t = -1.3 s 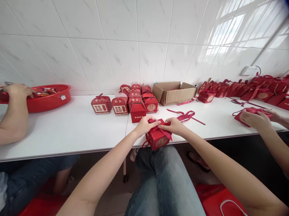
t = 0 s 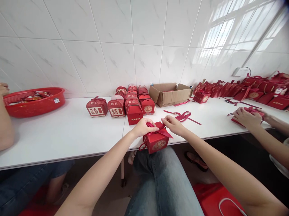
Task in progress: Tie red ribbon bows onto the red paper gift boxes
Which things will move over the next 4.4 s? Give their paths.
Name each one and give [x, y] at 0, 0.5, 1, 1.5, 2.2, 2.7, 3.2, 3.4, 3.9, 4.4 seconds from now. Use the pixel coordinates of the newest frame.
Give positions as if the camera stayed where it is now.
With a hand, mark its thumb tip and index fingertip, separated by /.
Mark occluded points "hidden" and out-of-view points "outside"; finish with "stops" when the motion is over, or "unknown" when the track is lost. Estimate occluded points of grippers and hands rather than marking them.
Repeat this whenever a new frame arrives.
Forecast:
right hand: [161, 118]/[167, 123] [169, 136]/[165, 136] [169, 138]/[166, 141] [157, 142]/[158, 132] [153, 139]/[153, 145] [165, 117]/[163, 117] [161, 124]/[165, 126] [162, 121]/[164, 125] [161, 118]/[164, 121] [159, 119]/[167, 124]

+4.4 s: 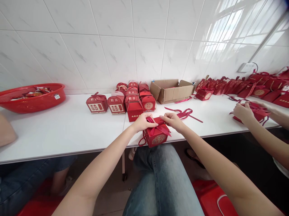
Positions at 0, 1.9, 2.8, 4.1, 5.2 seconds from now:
red paper gift box: [156, 133] [224, 103] stops
red satin ribbon: [160, 125] [230, 98] stops
red satin ribbon: [183, 114] [183, 114] [173, 106] [173, 111] [167, 118]
red satin ribbon: hidden [187, 111] [178, 104] [180, 108] [180, 108]
left hand: [159, 125]/[152, 124] [140, 124]/[141, 123] [142, 124]/[142, 125] [138, 123]/[139, 124] [145, 110]/[127, 101]
right hand: [160, 116]/[167, 121] [215, 118]/[244, 117] [172, 104]/[177, 102] [210, 120]/[215, 119] [140, 145]/[142, 136]

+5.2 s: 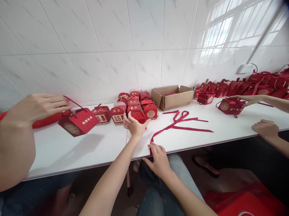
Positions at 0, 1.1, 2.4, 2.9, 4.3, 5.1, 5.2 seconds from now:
red paper gift box: [138, 117] [147, 121] [150, 126] stops
red satin ribbon: [171, 127] [158, 129] [162, 130] [162, 129] [158, 121] [161, 124] [161, 124]
left hand: [148, 119]/[130, 112] [147, 120]/[145, 114] [145, 120]/[150, 116] [152, 113]/[152, 118] [142, 115]/[142, 113] stops
right hand: [145, 157]/[147, 147] [153, 116]/[150, 110] [154, 118]/[152, 116] [153, 117]/[153, 116] [147, 110]/[153, 112] [146, 112]/[150, 111] [146, 113]/[150, 111]

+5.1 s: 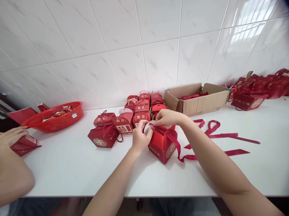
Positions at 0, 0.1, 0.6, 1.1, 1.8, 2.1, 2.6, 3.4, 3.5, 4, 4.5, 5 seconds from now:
red paper gift box: [162, 145] [162, 145] [161, 145] [160, 145] [160, 145] [156, 150] [163, 180] [160, 200] [163, 203] [162, 200] [162, 198] [161, 195]
red satin ribbon: [179, 157] [179, 157] [178, 156] [177, 147] [171, 140] [171, 139] [182, 169] [185, 166] [188, 166] [189, 159] [194, 157] [192, 155]
left hand: [150, 128]/[149, 124] [151, 128]/[149, 124] [146, 126]/[151, 124] [147, 123]/[145, 129] [120, 106]/[125, 109] [111, 99]/[113, 104] [133, 94]/[135, 104] [140, 77]/[141, 86] [137, 69]/[138, 80] [136, 99]/[135, 103] [161, 163]/[151, 137] [162, 167]/[158, 140]
right hand: [156, 126]/[162, 126] [156, 126]/[162, 125] [153, 126]/[158, 128] [161, 123]/[163, 123] [194, 133]/[192, 141] [211, 115]/[207, 121] [231, 106]/[217, 116] [202, 120]/[189, 124] [200, 119]/[189, 121] [204, 115]/[189, 117] [207, 117]/[192, 119] [205, 118]/[192, 119]

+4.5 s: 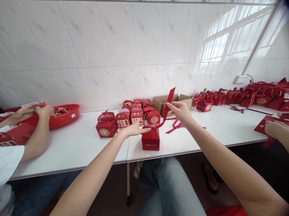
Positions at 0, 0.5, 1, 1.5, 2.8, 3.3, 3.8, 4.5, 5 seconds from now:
red satin ribbon: [164, 121] [164, 121] [164, 121] [164, 121] [164, 122] [160, 122] stops
left hand: [150, 128]/[144, 122] [151, 131]/[149, 123] [151, 132]/[148, 123] [152, 135]/[151, 131] [146, 124]/[145, 129] [141, 110]/[139, 110] [139, 102]/[138, 103] [142, 94]/[139, 97] [145, 95]/[143, 97]
right hand: [166, 103]/[163, 106] [167, 104]/[164, 107] [168, 103]/[165, 106] [167, 104]/[164, 107] [167, 105]/[164, 107] [168, 103]/[165, 106] [166, 99]/[164, 102] [160, 93]/[159, 96] [159, 94]/[159, 98]

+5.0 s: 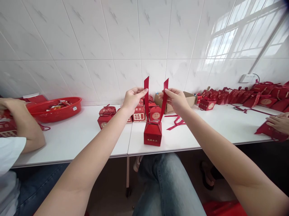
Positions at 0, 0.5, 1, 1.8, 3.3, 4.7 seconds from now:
red satin ribbon: [160, 118] [159, 109] [160, 108] [156, 111] [155, 122] [153, 120]
left hand: [149, 90]/[146, 91] [156, 94]/[150, 93] [158, 96]/[157, 97] [150, 108]/[155, 107] [123, 123]/[125, 121] [127, 129]/[128, 131]
right hand: [163, 89]/[163, 93] [154, 90]/[156, 97] [155, 90]/[156, 97] [160, 104]/[156, 108] [189, 123]/[188, 126] [184, 126]/[183, 131]

